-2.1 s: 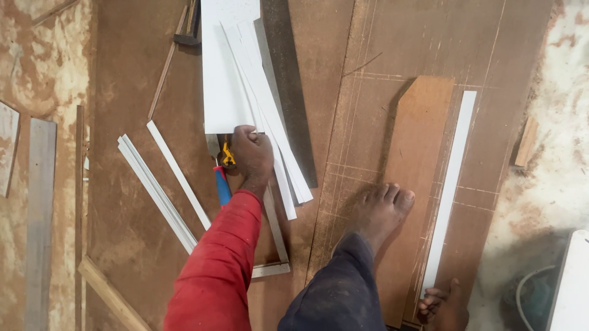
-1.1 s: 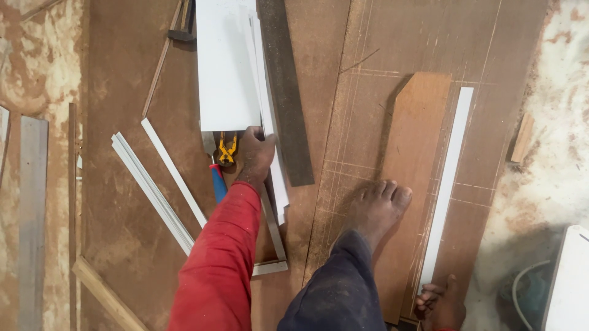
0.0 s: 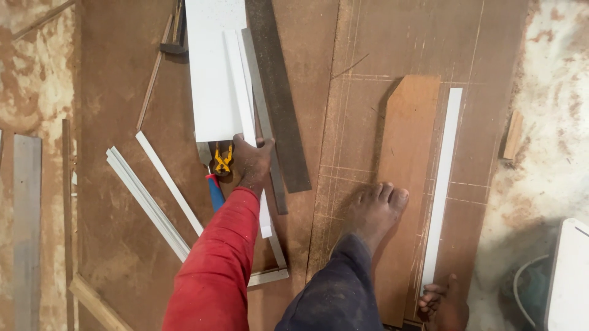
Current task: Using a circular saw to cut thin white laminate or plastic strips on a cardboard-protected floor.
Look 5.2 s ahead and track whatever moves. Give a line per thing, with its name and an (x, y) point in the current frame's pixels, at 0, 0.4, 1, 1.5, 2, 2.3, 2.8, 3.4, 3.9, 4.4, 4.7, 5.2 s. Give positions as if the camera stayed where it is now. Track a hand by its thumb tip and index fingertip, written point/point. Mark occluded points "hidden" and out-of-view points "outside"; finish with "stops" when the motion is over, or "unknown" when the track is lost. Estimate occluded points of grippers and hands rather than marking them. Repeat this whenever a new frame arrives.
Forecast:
bundle of thin white laminate strips: (248, 131) (253, 125) (350, 108) (356, 99) (398, 102) (514, 99) (496, 99) (427, 118) (409, 119) (389, 124) (403, 115) (369, 127)
left hand: (271, 141)/(244, 137) (269, 127)/(263, 124) (376, 129)/(367, 119) (357, 123)/(377, 129) (389, 118)/(415, 116) (483, 129)/(510, 96) (458, 154)/(466, 131) (427, 143)/(429, 129) (409, 140)/(419, 129) (387, 144)/(408, 131) (402, 171)/(403, 160) (376, 161)/(374, 151)
right hand: (453, 275)/(430, 290) (454, 268)/(437, 285) (408, 201)/(419, 181) (378, 218)/(381, 193) (403, 207)/(424, 184) (432, 175)/(454, 156) (423, 176)/(440, 161) (405, 214)/(401, 193) (405, 219)/(407, 201) (410, 241)/(402, 239) (410, 208)/(413, 198) (481, 244)/(485, 242)

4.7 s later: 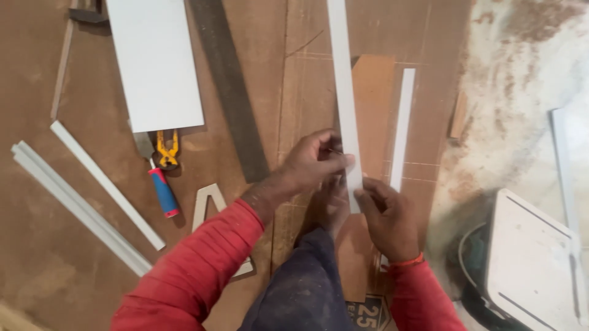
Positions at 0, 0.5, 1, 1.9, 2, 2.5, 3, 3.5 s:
bundle of thin white laminate strips: (345, 99) (312, 115) (327, 121) (350, 133) (351, 132) (347, 130) (338, 130) (325, 123)
single white laminate strip: (398, 165) (398, 165) (410, 164) (390, 140) (391, 139) (388, 137) hidden hidden
left hand: (348, 158)/(348, 146) (322, 150)/(319, 139) (339, 166)/(337, 154) (358, 175)/(356, 153) (358, 175)/(355, 153) (354, 177)/(360, 151) (357, 187)/(360, 160) (332, 138)/(341, 105)
right hand: (358, 194)/(359, 183) (416, 215)/(419, 212) (385, 241)/(396, 238) (363, 211)/(380, 183) (356, 217)/(380, 183) (356, 226)/(379, 187) (363, 222)/(384, 197) (389, 251)/(402, 233)

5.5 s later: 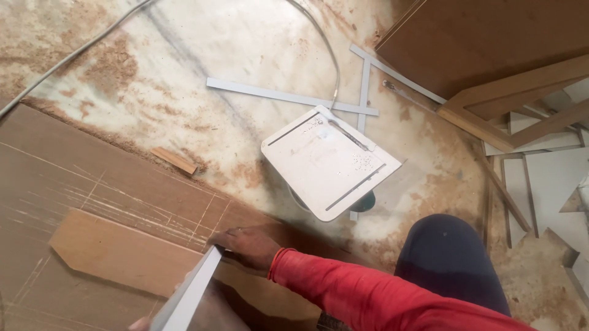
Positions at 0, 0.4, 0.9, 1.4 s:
bundle of thin white laminate strips: (187, 296) (145, 320) outside (114, 265)
left hand: (128, 315)/(150, 300) outside/(122, 327) outside (166, 315)/(160, 296)
right hand: (221, 254)/(211, 242) (220, 255)/(215, 244) (245, 298)/(239, 303) (210, 296)/(201, 294)

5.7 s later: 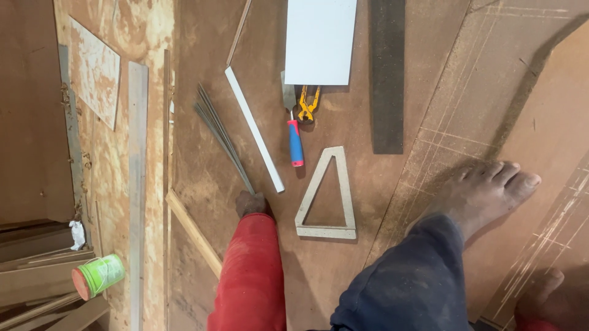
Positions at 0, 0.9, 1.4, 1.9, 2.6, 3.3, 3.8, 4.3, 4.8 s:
wide white laminate sheet: (321, 32) (321, 32) (321, 32) (321, 32) outside hidden outside outside outside
left hand: (260, 195)/(252, 198) (259, 192)/(244, 190) (249, 192)/(245, 191) (258, 178)/(240, 174) (328, 45)/(324, 27) outside outside outside outside

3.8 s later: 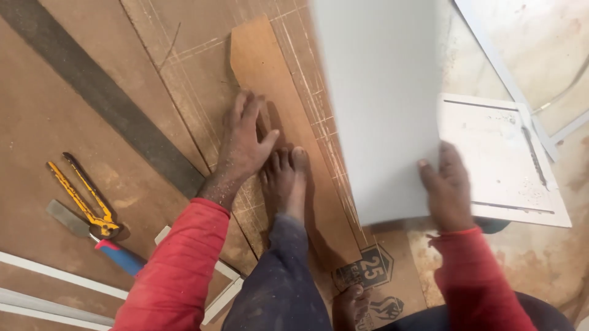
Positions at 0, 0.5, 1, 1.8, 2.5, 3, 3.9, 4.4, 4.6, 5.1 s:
wide white laminate sheet: (382, 101) (339, 118) (345, 113) (357, 104) (350, 117) (350, 117) (350, 117) (350, 117) (350, 117) (338, 115)
teal circular saw with white base plate: (497, 161) (497, 161) (497, 161) (497, 161) (492, 142) (503, 143) (431, 256) (422, 252) (411, 255) (407, 253)
left hand: (275, 132)/(260, 94) (275, 128)/(263, 85) (289, 121)/(294, 77) (329, 121)/(338, 75) (322, 118)/(331, 54) (312, 120)/(336, 67) (345, 127)/(381, 119) (358, 127)/(381, 122) stops
right hand: (424, 159)/(424, 141) (387, 168)/(393, 143) (377, 167)/(397, 141) (382, 170)/(410, 142) (490, 187)/(490, 170) (585, 167)/(554, 164) (432, 318)/(431, 311) (428, 318)/(426, 311) (422, 320)/(420, 308) (428, 320)/(426, 303)

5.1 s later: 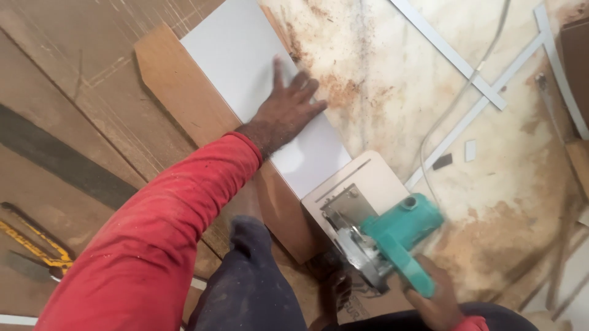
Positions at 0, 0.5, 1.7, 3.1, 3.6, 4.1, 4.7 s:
wide white laminate sheet: (269, 101) (251, 43) (298, 112) (284, 98) stops
teal circular saw with white base plate: (373, 226) (448, 204) (494, 204) (381, 226) (364, 200) (339, 170) (304, 127)
left hand: (301, 110)/(323, 100) (276, 9)/outside (308, 106)/(331, 98) (278, 126)/(313, 75) (276, 126)/(310, 72) (232, 67)/(239, 38) (186, 60)/(208, 26)
right hand: (411, 289)/(406, 273) (504, 258)/(495, 257) (542, 265)/(537, 256) (402, 289)/(399, 261) (384, 263)/(386, 228) (360, 235)/(362, 198) (329, 193)/(327, 170)

